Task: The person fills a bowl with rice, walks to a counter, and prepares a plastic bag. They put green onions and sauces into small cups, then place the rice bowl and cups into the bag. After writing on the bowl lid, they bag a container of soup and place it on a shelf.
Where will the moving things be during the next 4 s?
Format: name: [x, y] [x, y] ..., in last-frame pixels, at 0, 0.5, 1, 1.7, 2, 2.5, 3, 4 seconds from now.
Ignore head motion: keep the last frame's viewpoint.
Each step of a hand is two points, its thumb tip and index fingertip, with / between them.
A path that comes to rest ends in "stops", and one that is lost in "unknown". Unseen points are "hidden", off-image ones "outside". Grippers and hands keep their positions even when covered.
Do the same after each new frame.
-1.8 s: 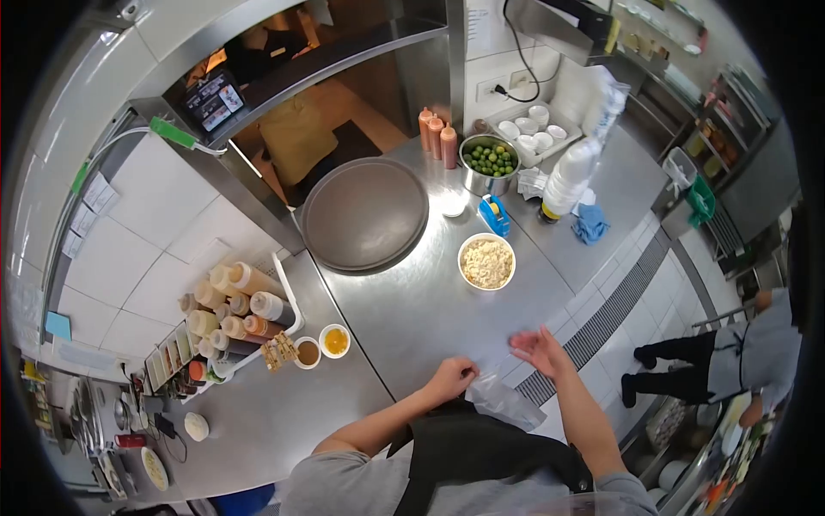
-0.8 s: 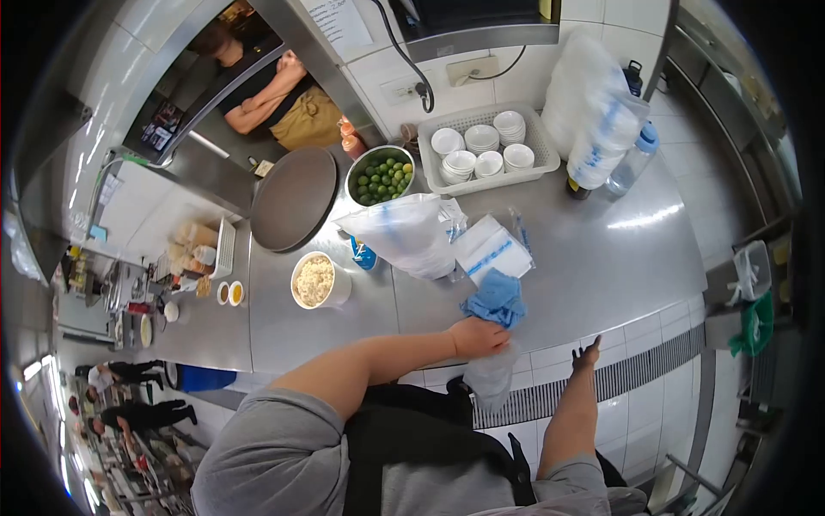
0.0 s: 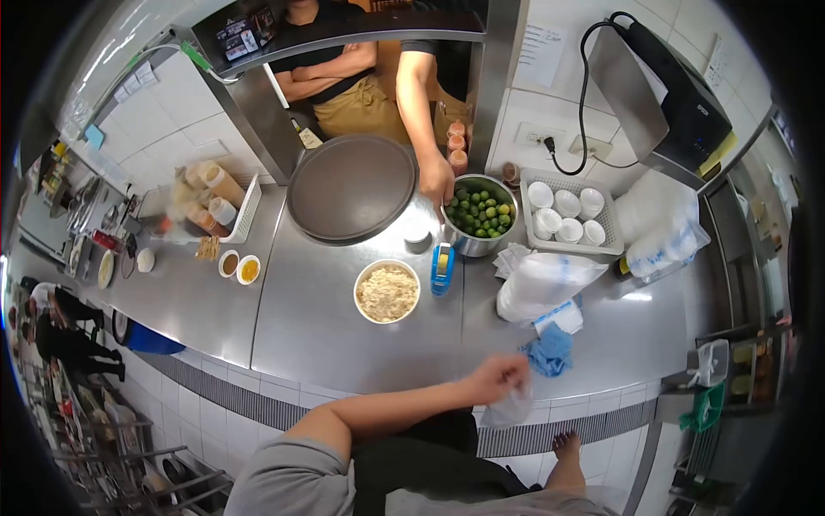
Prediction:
clear plastic bag: [508, 405] [381, 157] [442, 283] [480, 366] [490, 367] [506, 368] hidden hidden
left hand: [519, 384]/[511, 383] [397, 86]/[406, 36] [485, 395]/[482, 385] [528, 405]/[526, 391] [533, 403]/[531, 389] [534, 402]/[535, 388] [529, 402]/[534, 392] [526, 400]/[531, 387]
right hand: [575, 429]/[566, 430] [472, 432]/[469, 431] [502, 447]/[502, 448] [593, 386]/[585, 376] [607, 375]/[600, 370] [598, 366]/[594, 364] [589, 387]/[588, 391] [615, 373]/[619, 373]

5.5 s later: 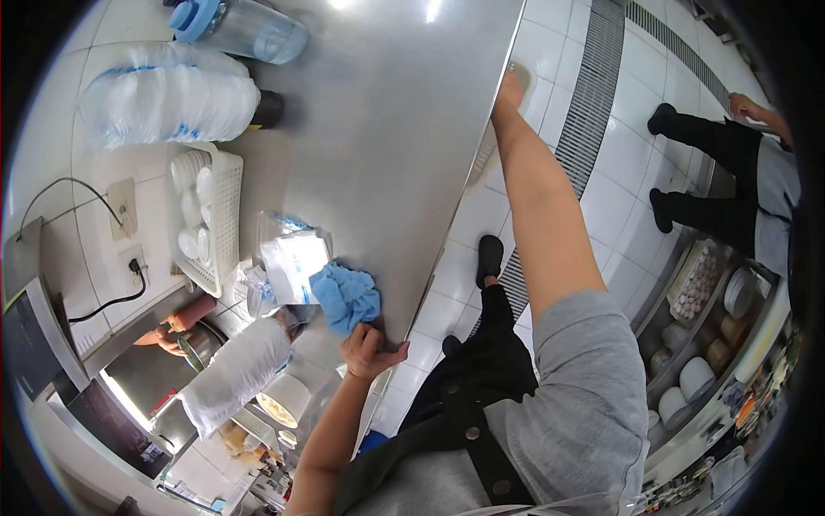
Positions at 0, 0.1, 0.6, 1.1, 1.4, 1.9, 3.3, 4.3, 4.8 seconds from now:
clear plastic bag: hidden hidden hidden hidden [336, 380] [333, 381] [344, 443] [292, 509] [293, 513]
clear round plastic lid: hidden hidden hidden [552, 98] [423, 153] [288, 180] [355, 219] [261, 478] [252, 479]
clear round plastic lid: hidden hidden hidden [552, 98] [423, 153] [288, 180] [349, 229] [259, 490] [250, 494]
white perforated plastic basket: [491, 133] [491, 133] [491, 133] [491, 133] [491, 133] [513, 100] hidden hidden hidden
left hand: [403, 341]/[378, 345] [403, 341]/[378, 345] [403, 342]/[378, 346] [403, 343]/[377, 347] [403, 345]/[376, 347] [399, 345]/[374, 348] [361, 444]/[362, 434] [270, 499]/[256, 497] [274, 504]/[255, 506]
right hand: [488, 73]/[489, 78] [486, 73]/[489, 74] [466, 80]/[467, 83] [563, 125]/[566, 126] [471, 177]/[473, 167] [534, 81]/[511, 92] [372, 272]/[370, 263] [274, 503]/[265, 503] [256, 511]/[253, 500]

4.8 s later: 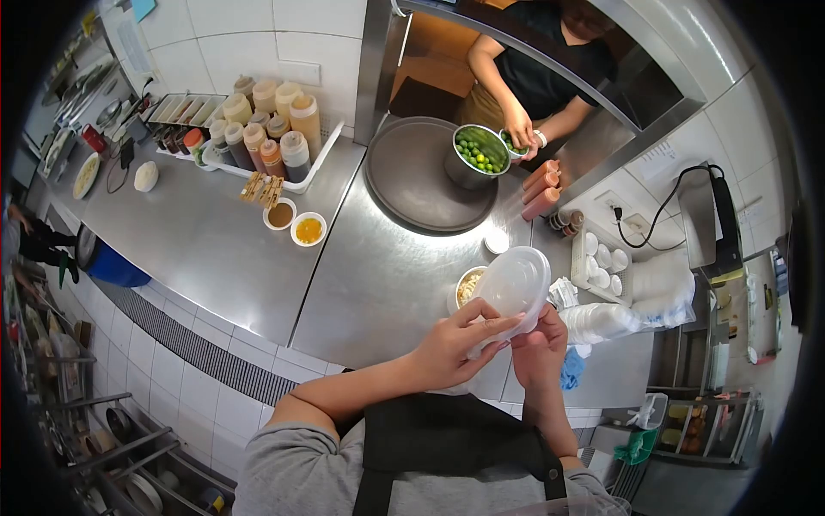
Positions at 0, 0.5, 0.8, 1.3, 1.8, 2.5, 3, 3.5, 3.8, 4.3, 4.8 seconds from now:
clear plastic bag: [455, 379] [460, 386] [464, 391] [482, 386] [395, 302] [439, 319] [430, 355] [425, 344] [422, 337] [430, 345] [428, 354]
white bowl of rice: [469, 286] [469, 286] [469, 286] [469, 286] [469, 286] [469, 286] [469, 286] [472, 292] [478, 293] [469, 319] [463, 336]
clear round plastic lid: [511, 294] [500, 299] [503, 305] [514, 324] [422, 226] [499, 297] [481, 294] [479, 290] [484, 291] [475, 317] [468, 334]
clear round plastic lid: [513, 295] [503, 301] [508, 308] [518, 327] [471, 358] [521, 332] stops
left hand: [496, 348]/[519, 316] [511, 357]/[503, 340] [513, 364]/[506, 344] [516, 341]/[518, 332] [392, 224]/[386, 222] [487, 329]/[493, 328] [452, 309]/[451, 313] [464, 295]/[455, 288] [465, 290]/[457, 277] [475, 289]/[476, 287] [467, 303]/[472, 298]
right hand: [536, 331]/[526, 313] [522, 341]/[516, 340] [528, 348]/[521, 345] [521, 343]/[522, 342] [509, 374]/[511, 375] [524, 324]/[536, 306] [467, 301]/[496, 265] [461, 308]/[492, 266] [490, 289]/[512, 269] [497, 297]/[497, 298] [484, 309]/[480, 310]

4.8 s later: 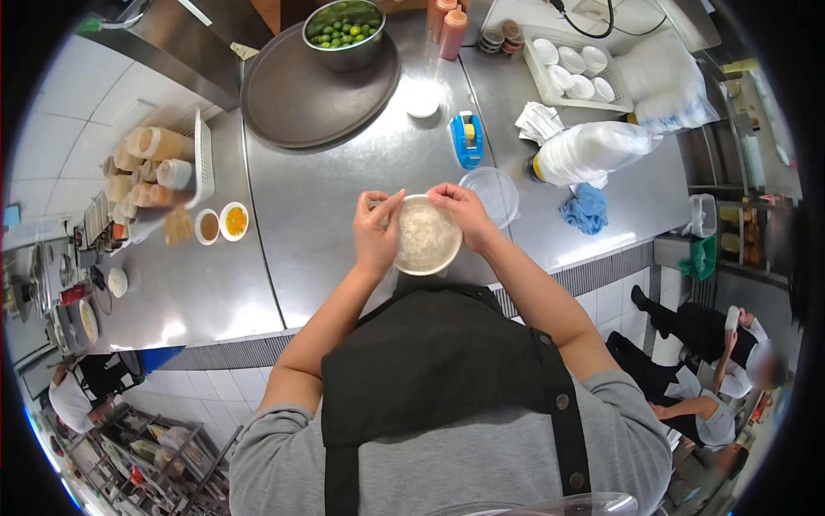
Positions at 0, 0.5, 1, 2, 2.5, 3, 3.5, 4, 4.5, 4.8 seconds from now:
clear plastic bag: [384, 284] [388, 278] [388, 277] [378, 299] [388, 294] [379, 285] [412, 214] [430, 191] [437, 179] [434, 179]
white bowl of rice: [425, 235] [426, 214] [425, 213] [423, 269] [431, 253] [430, 246] stops
clear round plastic lid: [425, 233] [427, 214] [426, 213] [426, 268] [431, 253] [430, 246] stops
blue tape dispenser: [467, 139] [467, 139] [467, 139] [467, 139] [467, 139] [467, 139] [467, 139] [470, 135] [473, 121] [474, 122]
left hand: [400, 203]/[403, 194] [401, 187]/[405, 179] [398, 186]/[400, 179] [414, 237]/[420, 232] [413, 219]/[414, 211] [367, 208]/[383, 209] [437, 165]/[451, 164] [468, 166]/[469, 154] [472, 145]/[473, 139] [471, 137]/[477, 139]
right hand: [430, 195]/[427, 198] [458, 205]/[458, 203] [441, 191]/[443, 188] [442, 240]/[436, 234] [444, 221]/[441, 219] [467, 245]/[485, 208] [481, 152]/[487, 149] [470, 144]/[471, 147] [502, 201]/[506, 202] [491, 312]/[497, 310]

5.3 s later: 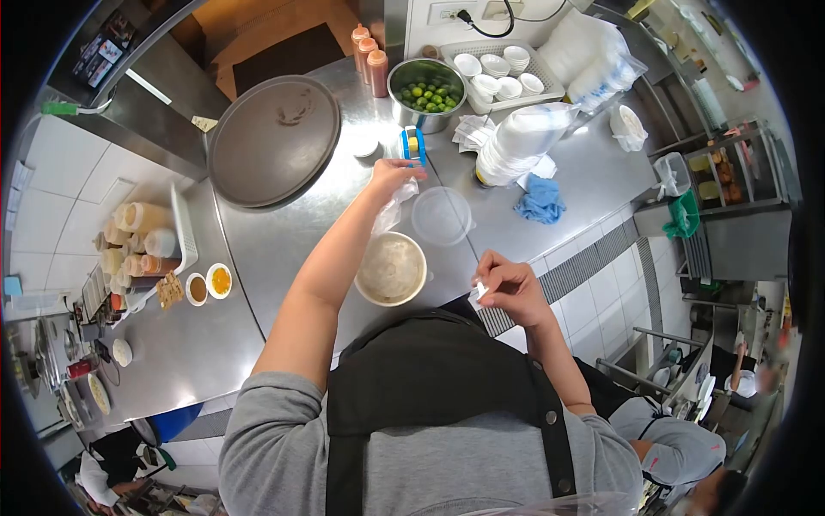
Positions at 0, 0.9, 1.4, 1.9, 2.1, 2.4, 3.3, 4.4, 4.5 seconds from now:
clear plastic bag: [393, 209] [302, 316] [357, 320] [351, 322] [360, 326] [369, 324] [356, 313] [348, 313] [344, 309]
white bowl of rice: [391, 268] [391, 268] [385, 268] [384, 270] [384, 270] [388, 259] [378, 232] stops
clear round plastic lid: [391, 268] [391, 268] [386, 267] [383, 269] [384, 269] [388, 259] [378, 232] stops
strip of clear tape: [477, 293] [439, 295] hidden hidden hidden hidden hidden hidden hidden
left hand: [420, 172]/[419, 166] [303, 243]/[304, 212] [357, 242]/[356, 241] [347, 246]/[348, 237] [349, 257]/[364, 254] [359, 260]/[367, 253] [359, 240]/[361, 243] [331, 242]/[332, 237] [332, 238]/[333, 232]
right hand: [481, 306]/[488, 301] [452, 306]/[471, 314] [422, 291]/[434, 290] [427, 289]/[428, 277] [409, 307]/[409, 276] [392, 296]/[413, 254] [393, 230]/[400, 210] [410, 254]/[419, 222] [412, 241]/[425, 214]

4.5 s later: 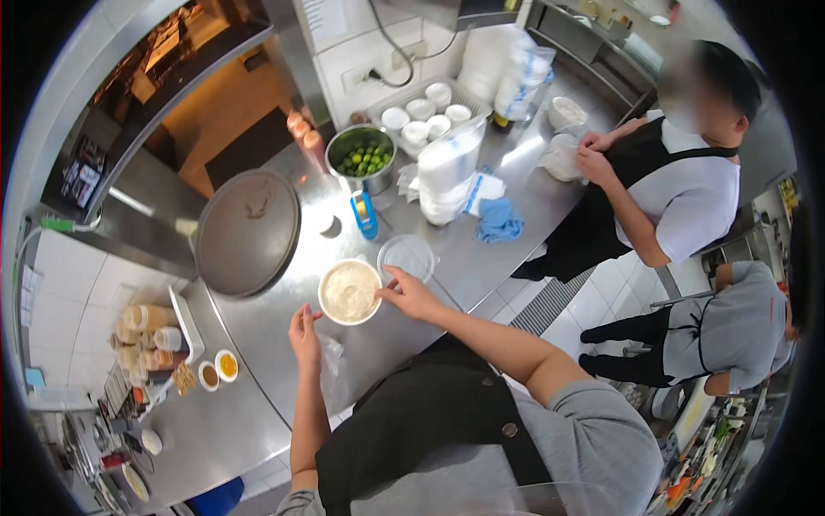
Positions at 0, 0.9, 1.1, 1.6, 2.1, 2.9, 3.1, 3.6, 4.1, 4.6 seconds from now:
clear plastic bag: [334, 369] [362, 352] [431, 350] [484, 308] [498, 297] [503, 228] [514, 233] [552, 251] [534, 273] [517, 236]
crumpled blue cloth: [499, 221] [476, 229] [482, 222] [496, 218] stops
left hand: [308, 309]/[309, 303] [320, 288]/[324, 277] [391, 282]/[393, 273] [456, 252]/[453, 241] [445, 290]/[440, 280] [480, 244]/[459, 232] [518, 261]/[491, 228] [530, 263]/[501, 231] [527, 226]/[526, 230] [467, 193]/[469, 192]
right hand: [376, 296]/[386, 268] [463, 249]/[464, 238] [468, 260]/[464, 249] [472, 314]/[450, 277] [494, 265]/[493, 263] [519, 191]/[514, 174] [526, 213]/[516, 173] [523, 216]/[507, 207] [544, 231]/[545, 217] [505, 166]/[508, 171]

